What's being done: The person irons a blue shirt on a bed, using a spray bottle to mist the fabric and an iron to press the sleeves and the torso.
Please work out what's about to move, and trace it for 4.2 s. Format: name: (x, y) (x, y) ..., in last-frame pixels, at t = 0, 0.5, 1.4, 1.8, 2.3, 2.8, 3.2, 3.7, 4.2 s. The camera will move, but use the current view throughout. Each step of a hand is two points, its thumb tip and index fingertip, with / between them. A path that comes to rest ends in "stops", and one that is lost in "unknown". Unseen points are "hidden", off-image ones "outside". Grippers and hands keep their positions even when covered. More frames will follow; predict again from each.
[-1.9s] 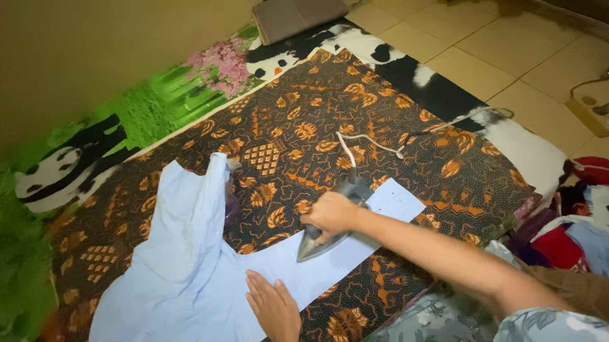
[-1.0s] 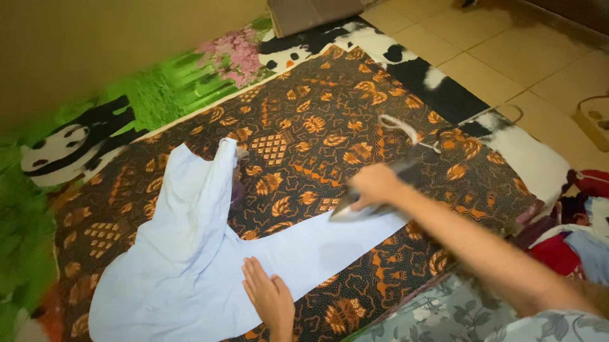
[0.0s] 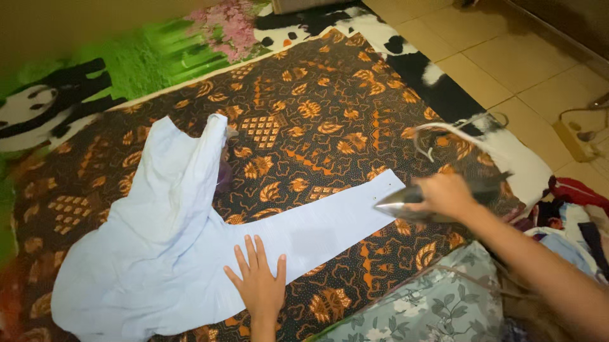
dark grey electric iron: (433, 201) (385, 225) (266, 246) (225, 291) (305, 277) (311, 266) (278, 255) (277, 267) (276, 266)
left hand: (282, 257)/(255, 238) (271, 257)/(243, 242) (206, 297)/(185, 278) (164, 328)/(135, 315) (231, 279)/(230, 272) (230, 271)/(229, 272) (222, 295)/(225, 296) (229, 280)/(230, 272) (229, 282)/(231, 274)
right hand: (404, 209)/(416, 187) (363, 242)/(369, 216) (254, 252)/(263, 230) (231, 301)/(237, 273) (289, 255)/(306, 241) (291, 243)/(305, 230) (253, 238)/(266, 225) (253, 246)/(266, 236) (252, 247)/(265, 235)

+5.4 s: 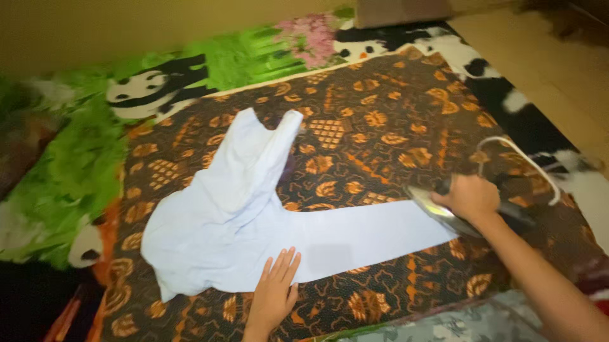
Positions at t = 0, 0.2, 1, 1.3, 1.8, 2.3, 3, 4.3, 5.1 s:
dark grey electric iron: (462, 211) (455, 215) (470, 177) stops
light blue shirt: (236, 219) (236, 219) (278, 210) (351, 154) (209, 193) (198, 93) (217, 207) (217, 230) (217, 225)
left hand: (294, 286)/(297, 254) (264, 294)/(272, 266) (273, 169)/(285, 140) outside (92, 81)/outside outside (226, 290)/(214, 285) (332, 261)/(325, 250) (382, 253)/(374, 236)
right hand: (428, 202)/(453, 195) (423, 209)/(450, 199) (354, 277)/(334, 238) (321, 207)/(326, 179) (340, 319)/(303, 293) (433, 78)/(439, 66) (410, 213)/(421, 204) (452, 212)/(461, 214) (454, 231)/(443, 211)

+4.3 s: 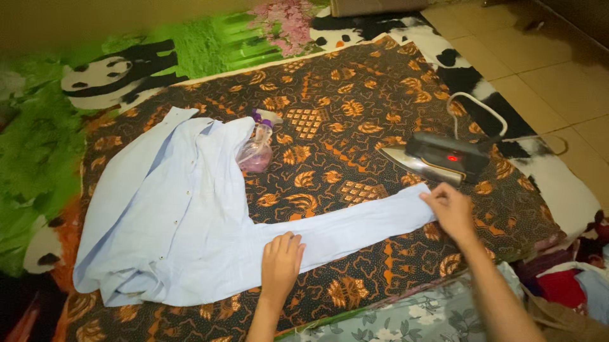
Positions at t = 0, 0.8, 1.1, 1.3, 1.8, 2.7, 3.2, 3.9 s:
left hand: (305, 247)/(298, 237) (355, 237)/(347, 222) (392, 238)/(388, 207) (394, 239)/(387, 204) (273, 247)/(270, 220) (220, 294)/(218, 290) (304, 244)/(287, 216) (310, 255)/(285, 216)
right hand: (421, 196)/(429, 197) (423, 214)/(413, 195) (418, 215)/(413, 192) (408, 206)/(404, 186) (374, 229)/(384, 200) (376, 228)/(383, 200) (312, 251)/(309, 222) (369, 211)/(385, 190)

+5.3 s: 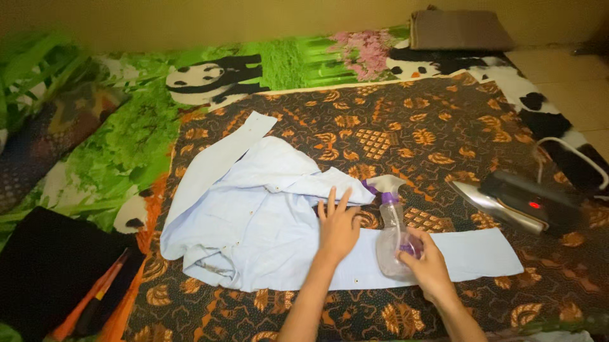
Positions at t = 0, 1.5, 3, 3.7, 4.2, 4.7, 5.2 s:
dark grey electric iron: (521, 202) (521, 202) (521, 202) (506, 190) (501, 231) (441, 268) (433, 276)
light blue shirt: (262, 219) (248, 212) stops
clear spray bottle with purple nozzle: (395, 239) (372, 308) (483, 330) (354, 168) (341, 164) stops
left hand: (358, 220)/(358, 211) (277, 314)/(265, 288) (414, 331)/(396, 292) (373, 198)/(344, 161) (305, 276)/(301, 264) (297, 279)/(293, 270) (292, 277)/(287, 268)
right hand: (397, 253)/(407, 230) (353, 312)/(354, 296) (454, 295)/(453, 266) (492, 177)/(510, 165) (474, 234)/(507, 215) (408, 270)/(430, 253) (404, 290)/(418, 261)

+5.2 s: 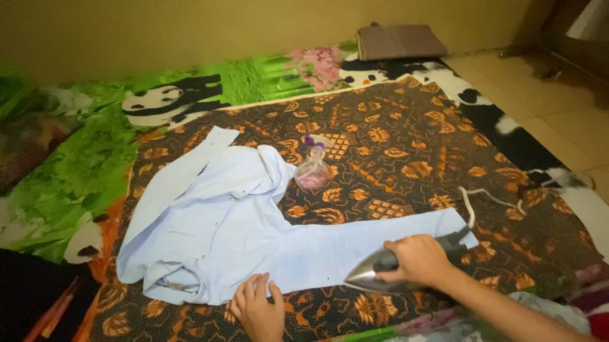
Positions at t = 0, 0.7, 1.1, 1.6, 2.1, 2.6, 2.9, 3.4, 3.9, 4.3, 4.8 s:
dark grey electric iron: (404, 264) (362, 254) (336, 243) (309, 229) (312, 212) (291, 247) (302, 230) (308, 219) (301, 252) (288, 268) (317, 222)
left hand: (271, 284)/(265, 276) (266, 290)/(260, 275) (260, 294)/(257, 281) (240, 302)/(234, 295) (231, 319)/(220, 312) (228, 329)/(217, 316) (228, 329)/(218, 318) (229, 330)/(217, 320) (227, 328)/(216, 315) (227, 327)/(216, 316) (249, 309)/(240, 293)
right hand: (380, 280)/(390, 252) (332, 264)/(348, 243) (315, 263)/(319, 240) (297, 251)/(300, 228) (297, 232)/(304, 212) (278, 275)/(278, 251) (287, 253)/(288, 230) (293, 234)/(298, 216) (283, 275)/(289, 250) (276, 293)/(277, 270) (299, 238)/(303, 220)

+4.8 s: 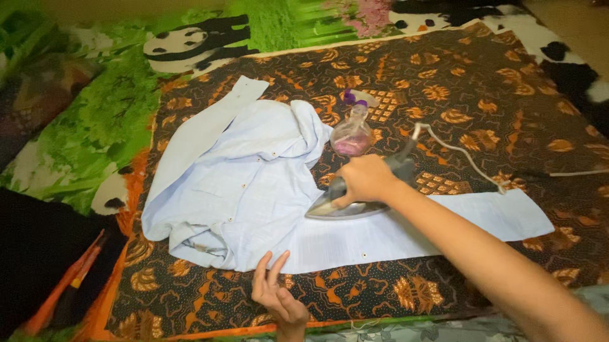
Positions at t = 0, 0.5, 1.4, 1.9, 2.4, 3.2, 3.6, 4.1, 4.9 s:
dark grey electric iron: (360, 192) (460, 248) (399, 258) (483, 261) (383, 221) (540, 199) (531, 234) (451, 207) (550, 196)
left hand: (281, 280)/(271, 262) (304, 259)/(279, 235) (317, 255)/(299, 228) (332, 261)/(310, 230) (326, 262)/(307, 228) (400, 230)/(376, 203) (392, 230)/(369, 202) (382, 226)/(355, 203) (393, 230)/(359, 204)
right hand: (338, 209)/(342, 189) (421, 253)/(443, 234) (373, 279)/(382, 256) (454, 272)/(473, 243) (349, 219)/(372, 200) (501, 205)/(522, 187) (505, 251)/(512, 226) (418, 218)/(432, 195) (518, 204)/(529, 185)

